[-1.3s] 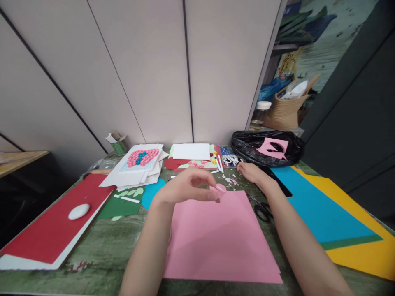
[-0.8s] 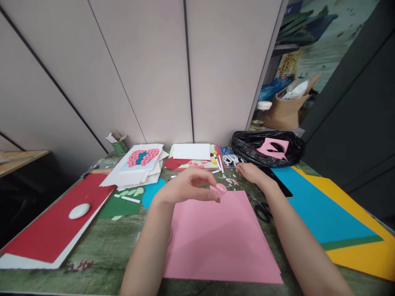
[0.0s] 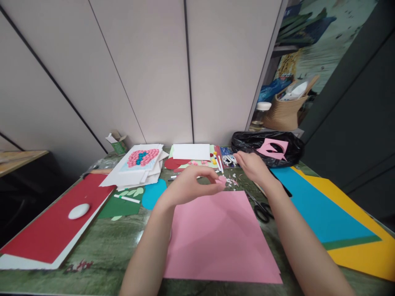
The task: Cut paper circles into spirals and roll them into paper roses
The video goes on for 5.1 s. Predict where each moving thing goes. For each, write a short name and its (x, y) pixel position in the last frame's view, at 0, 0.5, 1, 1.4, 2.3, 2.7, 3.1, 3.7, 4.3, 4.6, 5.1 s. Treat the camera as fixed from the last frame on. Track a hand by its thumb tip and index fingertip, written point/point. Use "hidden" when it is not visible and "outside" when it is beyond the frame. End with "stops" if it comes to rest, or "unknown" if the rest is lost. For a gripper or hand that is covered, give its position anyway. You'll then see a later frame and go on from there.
pink paper rose: (221, 182) (220, 165) (228, 171) (234, 177) (231, 182) (229, 182) (229, 183) (232, 181) (232, 180) (233, 177) (230, 174)
left hand: (224, 186)/(220, 190) (224, 172)/(220, 172) (234, 181)/(231, 178) (236, 192)/(237, 183) (227, 187)/(233, 189) (226, 187)/(236, 188) (225, 185)/(234, 189) (235, 196)/(237, 185) (234, 196)/(236, 182) (239, 195)/(239, 181) (234, 184)/(235, 179)
right hand: (235, 156)/(237, 163) (235, 177)/(231, 180) (232, 179)/(232, 182) (236, 179)/(243, 185) (234, 183)/(240, 192) (235, 184)/(241, 194) (235, 185)/(240, 194) (233, 182)/(241, 189) (235, 180)/(240, 185) (236, 179)/(238, 184) (233, 177)/(234, 180)

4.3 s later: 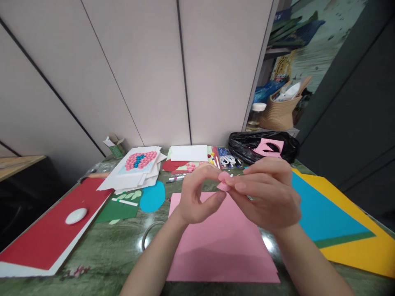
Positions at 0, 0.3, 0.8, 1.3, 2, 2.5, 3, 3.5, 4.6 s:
pink paper rose: (224, 181) (225, 178) (222, 174) (220, 172) (220, 177) stops
left hand: (226, 196)/(228, 183) (231, 195)/(231, 181) (227, 184)/(227, 180) (224, 181)/(224, 176) (215, 177)/(223, 181) (217, 179)/(223, 182) (217, 178)/(224, 182) (218, 178)/(223, 183) (216, 178)/(223, 178)
right hand: (227, 181)/(230, 185) (228, 180)/(229, 184) (226, 178)/(226, 181) (227, 176)/(223, 178) (231, 177)/(228, 181) (232, 177)/(225, 181) (231, 177)/(228, 181) (232, 176)/(226, 180) (231, 175)/(229, 174)

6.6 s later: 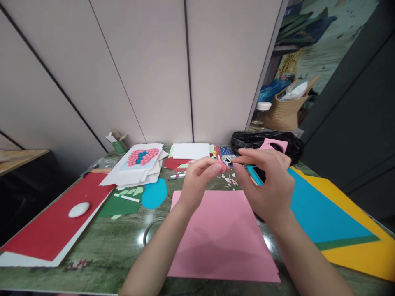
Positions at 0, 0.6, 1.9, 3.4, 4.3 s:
left hand: (221, 165)/(224, 170) (216, 162)/(216, 171) (231, 179)/(234, 170) (226, 172)/(229, 168) (220, 161)/(225, 160)
right hand: (237, 164)/(240, 153) (238, 163)/(240, 153) (236, 173)/(236, 176) (236, 170)/(234, 169) (221, 165)/(219, 157)

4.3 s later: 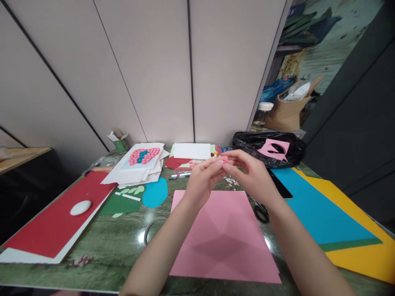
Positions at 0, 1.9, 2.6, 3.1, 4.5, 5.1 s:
pink paper rose: (225, 161) (193, 147) (207, 151) (214, 152) (205, 150) (229, 165)
wooden stick: hidden hidden (221, 166) (223, 167) (227, 183) (245, 159)
left hand: (223, 161)/(228, 160) (191, 147)/(188, 144) (209, 154)/(202, 145) (214, 158)/(208, 148) (207, 154)/(201, 148) (229, 169)/(228, 162)
right hand: (224, 165)/(221, 157) (249, 177)/(253, 173) (230, 180)/(229, 177) (230, 178)/(230, 176) (225, 175)/(217, 187) (223, 167)/(220, 162)

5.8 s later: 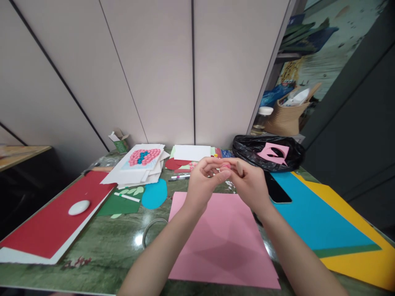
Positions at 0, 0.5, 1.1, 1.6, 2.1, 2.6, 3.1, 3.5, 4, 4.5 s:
left hand: (231, 171)/(223, 163) (232, 171)/(224, 164) (227, 167)/(227, 165) (228, 167)/(228, 161) (228, 167)/(222, 163) (224, 165)/(216, 162) (224, 164)/(217, 161) (229, 168)/(218, 163) (228, 168)/(215, 169) (229, 168)/(216, 166)
right hand: (225, 168)/(219, 163) (226, 168)/(222, 167) (226, 170)/(223, 167) (226, 167)/(222, 164) (228, 169)/(224, 165) (227, 169)/(227, 153) (224, 168)/(221, 154) (226, 168)/(220, 156) (226, 169)/(219, 160) (225, 169)/(219, 161)

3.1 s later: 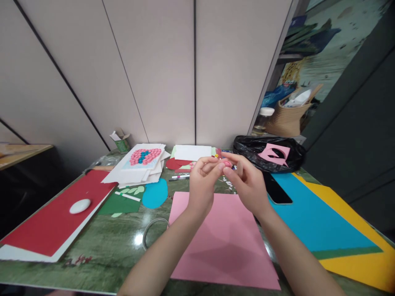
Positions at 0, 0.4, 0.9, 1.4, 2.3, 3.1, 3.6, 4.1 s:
wooden stick: (240, 169) (240, 170) (240, 172) (241, 173) (249, 164) (245, 166) (251, 164) (253, 163)

